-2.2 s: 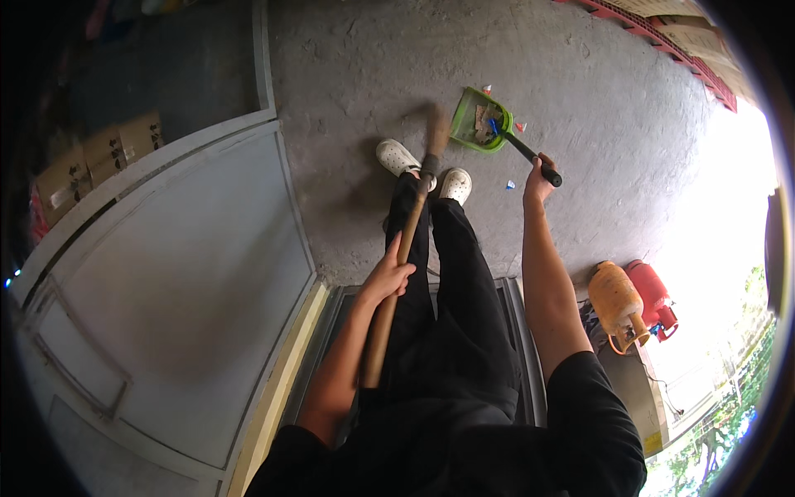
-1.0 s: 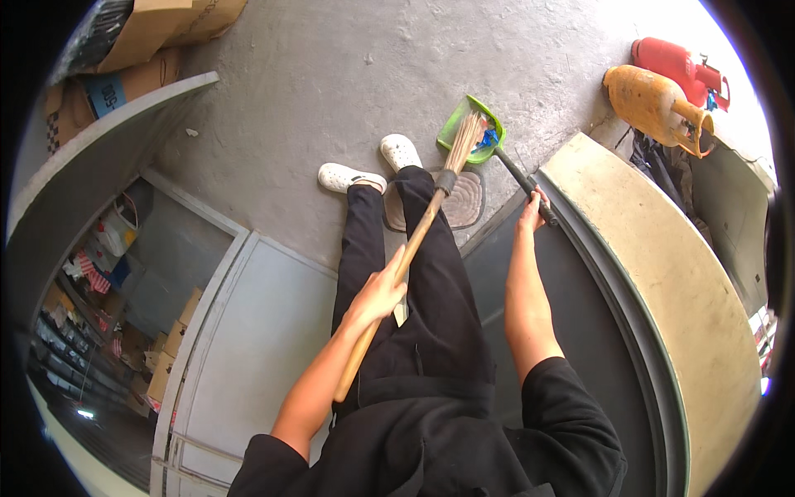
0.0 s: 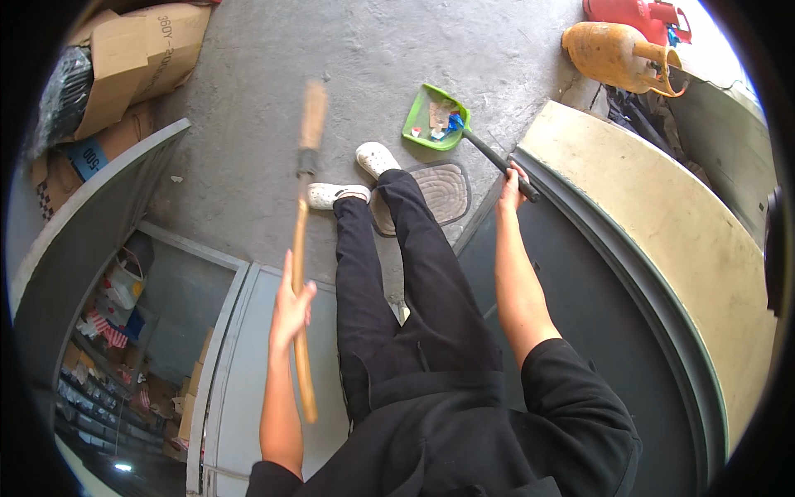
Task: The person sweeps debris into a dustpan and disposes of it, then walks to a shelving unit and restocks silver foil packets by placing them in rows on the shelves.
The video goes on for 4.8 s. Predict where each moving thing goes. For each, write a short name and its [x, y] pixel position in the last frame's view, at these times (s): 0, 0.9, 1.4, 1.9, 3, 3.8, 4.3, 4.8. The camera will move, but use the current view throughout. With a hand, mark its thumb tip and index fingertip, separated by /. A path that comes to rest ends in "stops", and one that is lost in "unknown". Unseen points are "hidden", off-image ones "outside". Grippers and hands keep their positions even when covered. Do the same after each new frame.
wooden-handled broom: [299, 246] [304, 248] [326, 239] [374, 275] [483, 130] [463, 177] [471, 206] [414, 239]
green dustpan with black handle: [452, 124] [448, 145] [452, 172] [461, 200] [479, 229] [471, 224] [468, 224] [461, 227]
left hand: [315, 289]/[289, 254] [322, 270]/[295, 240] [311, 275]/[309, 236] [351, 309]/[363, 270] [471, 142]/[495, 119] [451, 188]/[477, 166] [397, 222]/[446, 206] [342, 266]/[377, 238]
right hand: [511, 169]/[515, 164] [497, 189]/[502, 187] [491, 234]/[493, 235] [480, 245]/[482, 246] [474, 268]/[474, 268] [464, 269]/[459, 267] [461, 273]/[453, 273] [453, 268]/[452, 268]

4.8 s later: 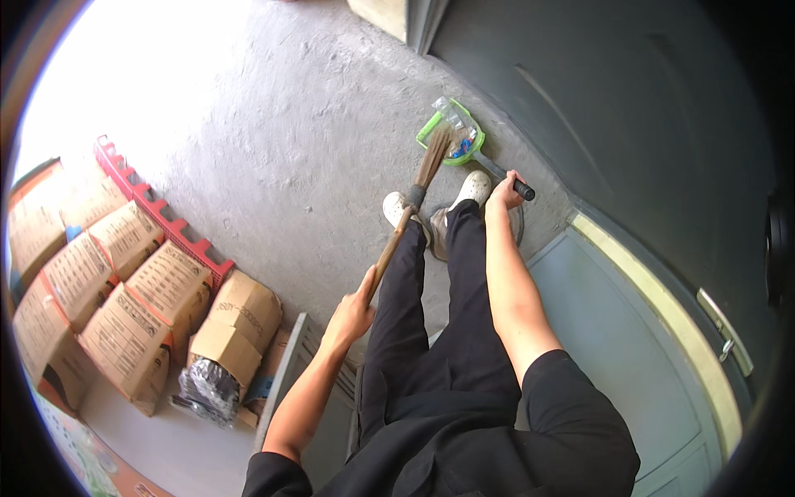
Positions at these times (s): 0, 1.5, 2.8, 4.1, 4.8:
wooden-handled broom: [400, 230] [448, 293] [400, 406] [403, 384] [400, 379]
green dustpan with black handle: [465, 144] [531, 201] [325, 298] [310, 316] [316, 311]
left hand: [368, 311]/[371, 268] [449, 325]/[440, 289] [411, 410]/[403, 409] [416, 394]/[408, 384] [408, 388]/[406, 378]
right hand: [512, 171]/[513, 172] [564, 228]/[564, 226] [342, 267]/[343, 264] [295, 307]/[294, 301] [291, 299]/[289, 296]

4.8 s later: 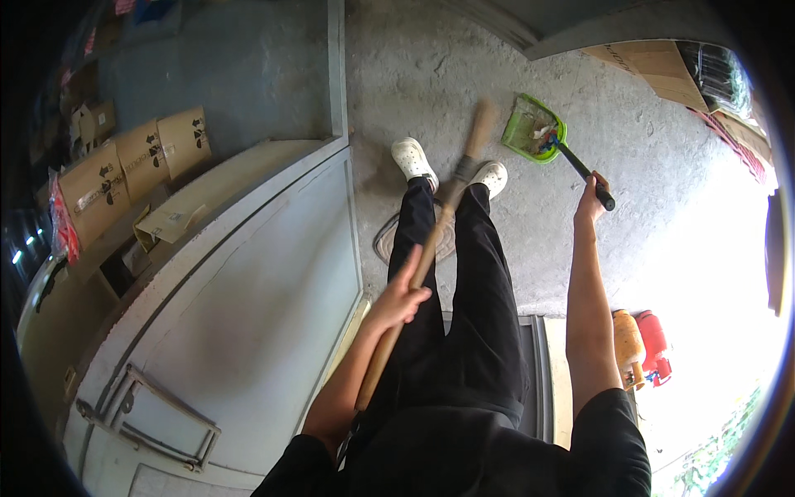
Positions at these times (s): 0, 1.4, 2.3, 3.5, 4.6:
wooden-handled broom: [427, 253] [435, 252] [420, 266] [485, 234] [468, 240]
green dustpan with black handle: [547, 137] [540, 136] [542, 142] [562, 176] [565, 196]
left hand: [429, 295]/[418, 250] [446, 276]/[425, 235] [426, 293]/[417, 254] [478, 269]/[475, 226] [437, 282]/[455, 234]
right hand: [591, 177]/[593, 174] [595, 173]/[597, 170] [598, 183]/[599, 178] [605, 235]/[605, 237] [584, 261]/[581, 266]

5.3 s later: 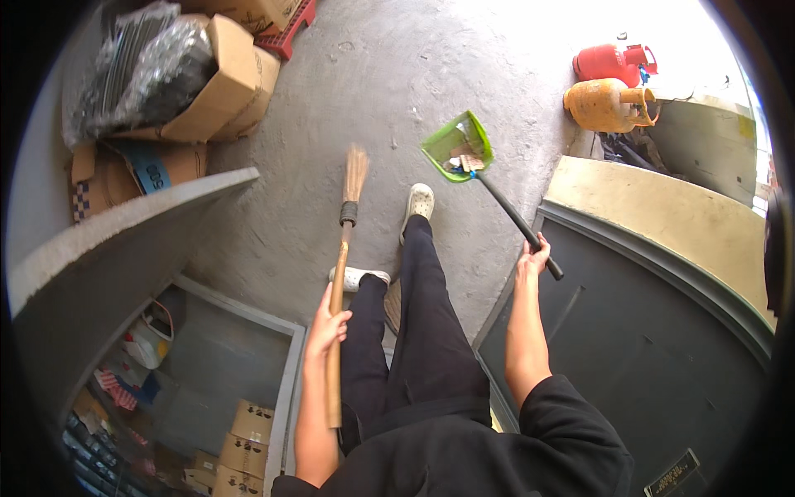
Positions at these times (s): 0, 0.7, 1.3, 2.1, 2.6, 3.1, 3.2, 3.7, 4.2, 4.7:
wooden-handled broom: [338, 283] [432, 222] [420, 230] [388, 379] [394, 398] [303, 385] [288, 391] [247, 415] [245, 412] [232, 432]
green dustpan with black handle: [468, 162] [486, 174] [482, 174] [440, 207] [231, 349] [198, 399] [182, 409] [149, 444] [155, 477] [158, 483]
left hand: [349, 317]/[330, 284] [428, 261]/[421, 220] [426, 264]/[404, 231] [410, 392]/[392, 381] [433, 414]/[426, 404] [350, 409]/[343, 399] [326, 409]/[319, 400] [254, 413]/[259, 411] [253, 415]/[257, 409] [232, 432]/[233, 430]
right hand: [543, 240]/[542, 235] [524, 200]/[523, 203] [526, 205]/[527, 206] [535, 199]/[529, 188] [274, 264]/[276, 262] [140, 340]/[156, 336] [125, 355]/[139, 351] [106, 416]/[109, 411] [121, 457]/[118, 455] [131, 468]/[129, 467]

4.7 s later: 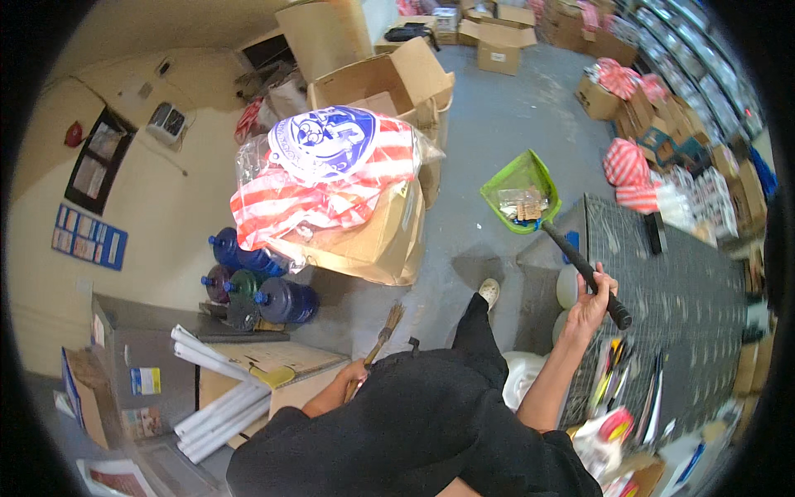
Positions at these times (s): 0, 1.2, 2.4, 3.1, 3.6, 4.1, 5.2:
wooden-handled broom: [375, 352] [444, 241] [526, 187] [546, 173] [573, 188] [568, 253] outside
green dustpan with black handle: [534, 210] [430, 23] [435, 20] [504, 69] [541, 143] [518, 240] [480, 466]
left hand: [368, 371]/[368, 371] [460, 255]/[461, 260] [523, 180]/[512, 194] [540, 171]/[534, 176] [569, 188]/[563, 192] [573, 262]/[561, 256] [529, 496]/[533, 492]
right hand: [599, 273]/[601, 278] [443, 39]/[448, 37] outside [489, 51]/[489, 46] [491, 126]/[483, 122] [467, 254]/[466, 252] [477, 476]/[474, 481]

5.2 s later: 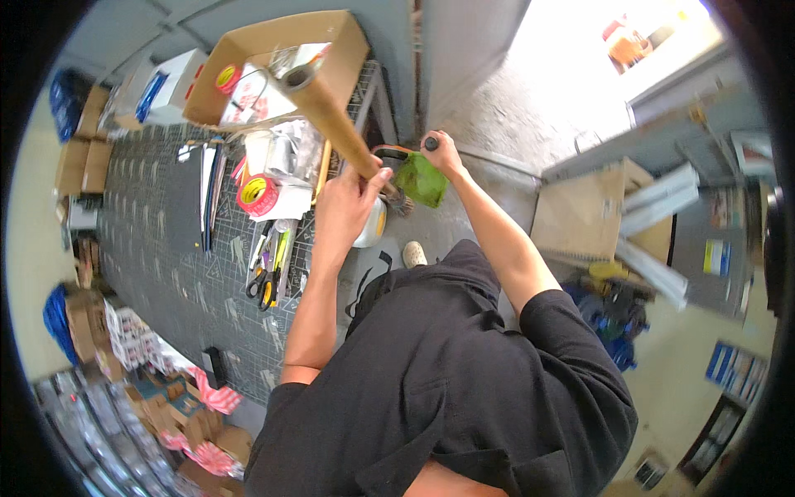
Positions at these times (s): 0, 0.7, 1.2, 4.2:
wooden-handled broom: [358, 152] [367, 94] [379, 74] hidden
green dustpan with black handle: [422, 174] [401, 116] [401, 116] hidden
gray metal door: [470, 50] [470, 50] outside hidden
left hand: [384, 172]/[374, 168] [375, 88]/[359, 97] [395, 90]/[375, 86] unknown
right hand: [420, 149]/[424, 142] [401, 112]/[397, 98] outside [318, 465]/[316, 454]

